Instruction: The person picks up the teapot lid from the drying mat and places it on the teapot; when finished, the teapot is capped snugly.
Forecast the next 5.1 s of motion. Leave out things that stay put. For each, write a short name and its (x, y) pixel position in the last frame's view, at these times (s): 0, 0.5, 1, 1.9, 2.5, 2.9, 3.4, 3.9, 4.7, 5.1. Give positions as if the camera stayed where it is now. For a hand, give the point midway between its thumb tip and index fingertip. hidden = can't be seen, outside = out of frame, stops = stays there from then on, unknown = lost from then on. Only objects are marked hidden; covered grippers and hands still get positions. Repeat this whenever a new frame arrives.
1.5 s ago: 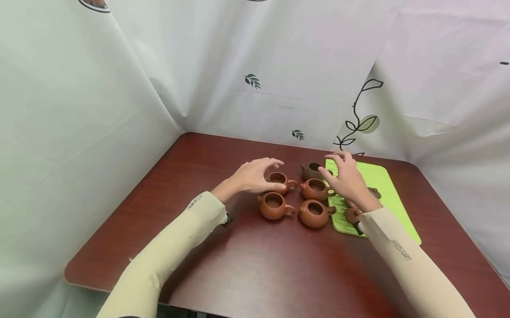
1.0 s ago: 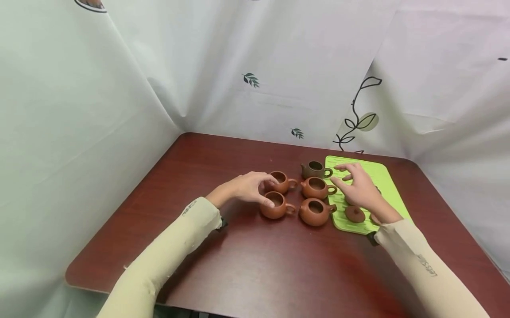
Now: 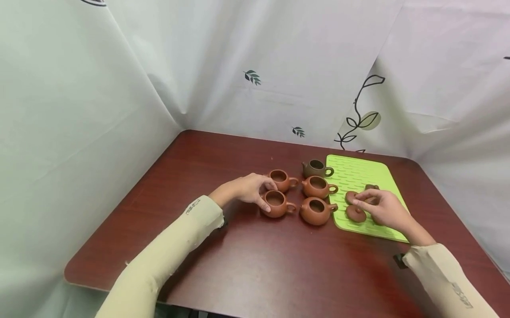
reddish-brown clay teapot lid: (356, 213) (355, 213) (355, 213) (353, 213) (351, 208) (346, 202) (335, 196) (325, 191) (312, 187) (306, 188)
right hand: (353, 203) (358, 215) (356, 216) (353, 213) (352, 207) (346, 201) (335, 194) (326, 190) (312, 187) (306, 187)

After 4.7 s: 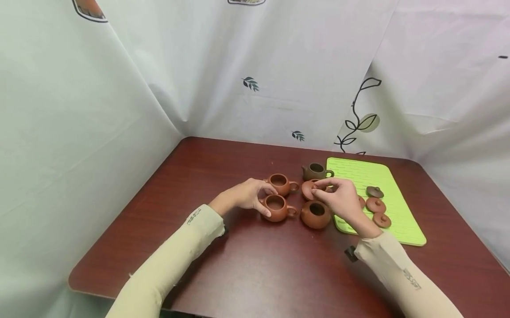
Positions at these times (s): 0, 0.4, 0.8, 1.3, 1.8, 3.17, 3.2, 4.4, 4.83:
reddish-brown clay teapot lid: (310, 190) (304, 191) (299, 192) (292, 194) (286, 197) (277, 198) stops
right hand: (311, 190) (305, 190) (300, 192) (292, 194) (287, 197) (278, 199) (278, 199) (274, 199) (273, 200)

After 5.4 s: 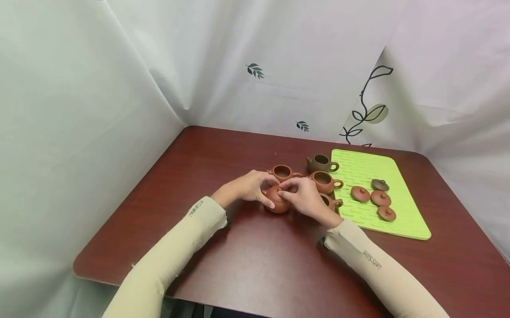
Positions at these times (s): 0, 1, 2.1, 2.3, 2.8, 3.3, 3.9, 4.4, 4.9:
left hand: (275, 198) (275, 198) (301, 195) (305, 198) (315, 202) stops
right hand: (276, 192) (292, 193) (321, 195) (329, 196) (346, 196) (358, 198) (373, 202) (380, 203) (383, 208)

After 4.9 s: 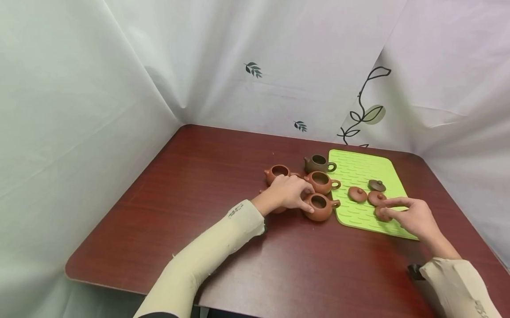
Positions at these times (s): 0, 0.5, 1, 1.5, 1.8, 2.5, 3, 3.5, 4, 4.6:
reddish-brown clay teapot lid: (384, 213) (384, 213) (384, 214) (384, 214) (382, 213) (374, 207) (366, 204) (360, 202) (351, 201) (339, 200)
right hand: (381, 209) (382, 214) (383, 215) (384, 214) (383, 213) (375, 208) (367, 204) (360, 203) (351, 201) (339, 200)

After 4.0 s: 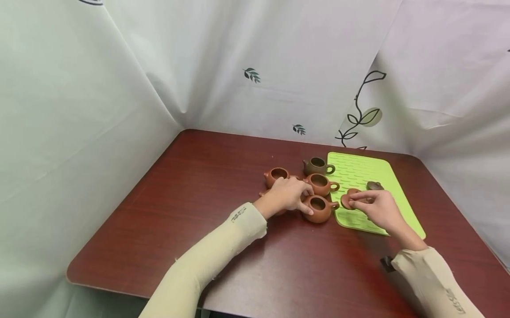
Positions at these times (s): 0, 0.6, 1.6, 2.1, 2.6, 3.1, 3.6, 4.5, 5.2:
reddish-brown clay teapot lid: (349, 201) (337, 201) (327, 199) (321, 200) (318, 202) stops
left hand: (312, 207) (312, 207) (311, 207) (312, 207) (311, 207) (311, 207) (311, 207) (287, 174) (274, 173)
right hand: (349, 202) (338, 201) (329, 200) (323, 202) (319, 203) (317, 204) (318, 203) (341, 188) (356, 189)

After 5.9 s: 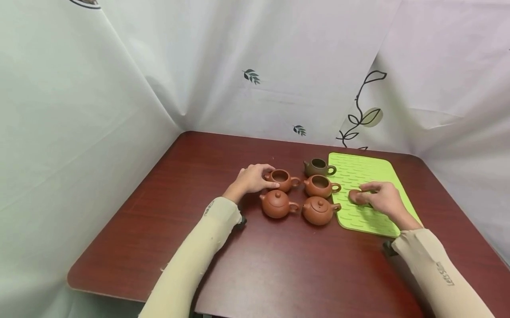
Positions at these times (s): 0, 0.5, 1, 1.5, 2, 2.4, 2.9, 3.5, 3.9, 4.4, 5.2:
reddish-brown clay teapot lid: (358, 196) (357, 196) (358, 198) (357, 199) (356, 197) (355, 193) (353, 189) (348, 187) (344, 184) (339, 182) (333, 178)
right hand: (356, 193) (358, 194) (357, 198) (357, 197) (356, 194) (356, 189) (356, 185) (350, 185) (346, 181) (341, 178) (334, 177)

